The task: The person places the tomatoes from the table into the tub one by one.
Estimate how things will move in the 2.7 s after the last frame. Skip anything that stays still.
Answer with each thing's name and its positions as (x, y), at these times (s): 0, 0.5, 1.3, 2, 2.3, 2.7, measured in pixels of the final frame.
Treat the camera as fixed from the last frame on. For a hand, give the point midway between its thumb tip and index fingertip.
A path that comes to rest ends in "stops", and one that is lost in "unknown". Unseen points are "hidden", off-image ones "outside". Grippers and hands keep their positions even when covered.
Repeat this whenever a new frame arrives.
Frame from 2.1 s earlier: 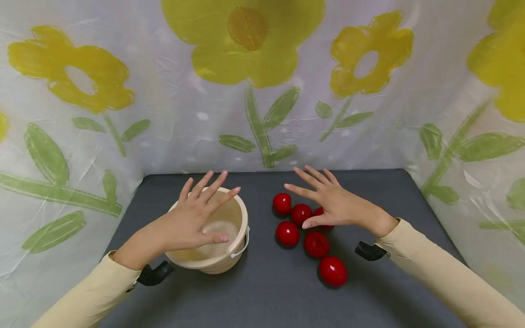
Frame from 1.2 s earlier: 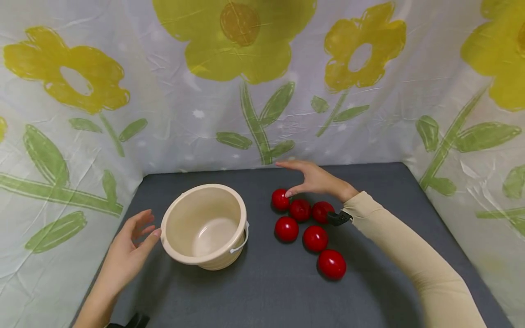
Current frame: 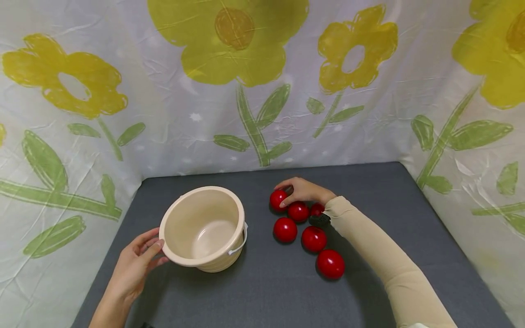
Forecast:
red tomato: (278, 200) (278, 199) (265, 182) (246, 176) (235, 178) (218, 185)
right hand: (272, 196) (271, 196) (259, 179) (241, 173) (230, 174) (213, 181)

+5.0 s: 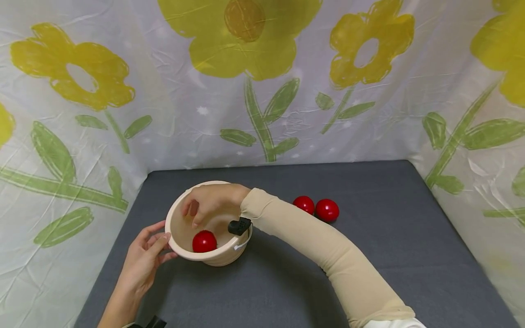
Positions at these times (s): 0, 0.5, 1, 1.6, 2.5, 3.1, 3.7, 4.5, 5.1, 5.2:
cream plastic tub: (208, 224) (208, 224) (208, 224) (211, 223) (217, 224) (221, 225) stops
red tomato: (304, 205) (304, 205) (304, 205) (304, 205) (304, 205) (303, 207) (302, 208) (287, 174) (258, 168) (252, 168)
left hand: (166, 226) (167, 226) (168, 227) (170, 227) (175, 227) (180, 227) stops
right hand: (185, 223) (185, 210) (219, 193) (272, 184) (295, 202) (296, 205) (294, 205) (281, 171) (252, 166) (246, 166)

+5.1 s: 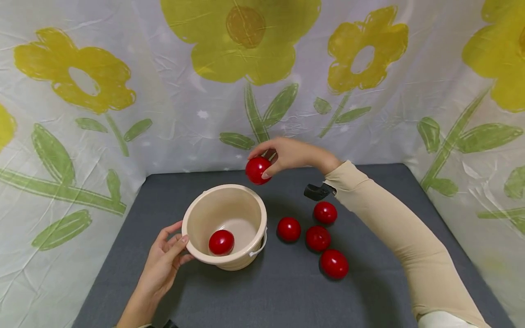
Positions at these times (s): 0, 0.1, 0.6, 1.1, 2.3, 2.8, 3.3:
red tomato: (258, 170) (252, 170) (225, 180) (212, 195) (209, 215) (210, 220) (247, 234)
right hand: (252, 168) (246, 168) (217, 176) (204, 192) (200, 213) stops

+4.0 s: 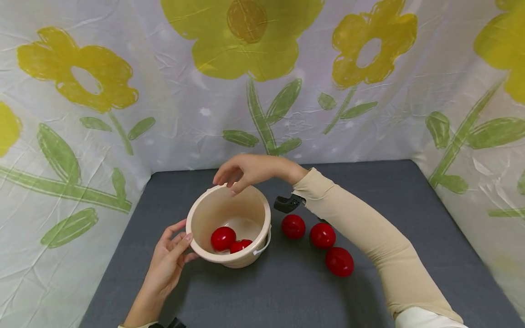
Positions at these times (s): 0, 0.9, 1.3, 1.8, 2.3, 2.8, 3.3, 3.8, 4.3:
red tomato: (293, 227) (293, 227) (293, 227) (293, 227) (293, 226) (288, 197) (268, 178) (241, 177) (221, 189)
right hand: (218, 189) (283, 203) (285, 215) (285, 225) (284, 224) (281, 194) (261, 174) (235, 173) (215, 185)

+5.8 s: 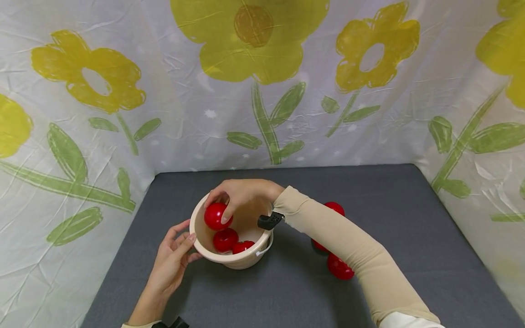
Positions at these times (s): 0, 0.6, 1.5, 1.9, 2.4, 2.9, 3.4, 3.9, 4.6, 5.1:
red tomato: (218, 216) (218, 219) (251, 230) stops
red tomato: (334, 210) (334, 210) (334, 210) (334, 210) (334, 210) (334, 210) (334, 210) (334, 210) (332, 216) (323, 205)
right hand: (209, 215) (209, 218) (210, 215) (220, 208) (251, 195) (290, 195) (308, 199) (319, 207) (322, 212) (314, 201)

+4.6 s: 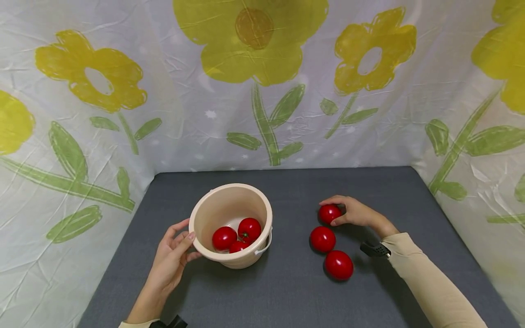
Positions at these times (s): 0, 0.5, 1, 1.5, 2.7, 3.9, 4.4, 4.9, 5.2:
red tomato: (330, 214) (321, 203) (303, 188) (276, 183) (220, 205) (221, 222) (222, 239) stops
right hand: (321, 213) (312, 201) (293, 188) (267, 183) (211, 205) (208, 218) (209, 217) (240, 195) (276, 203)

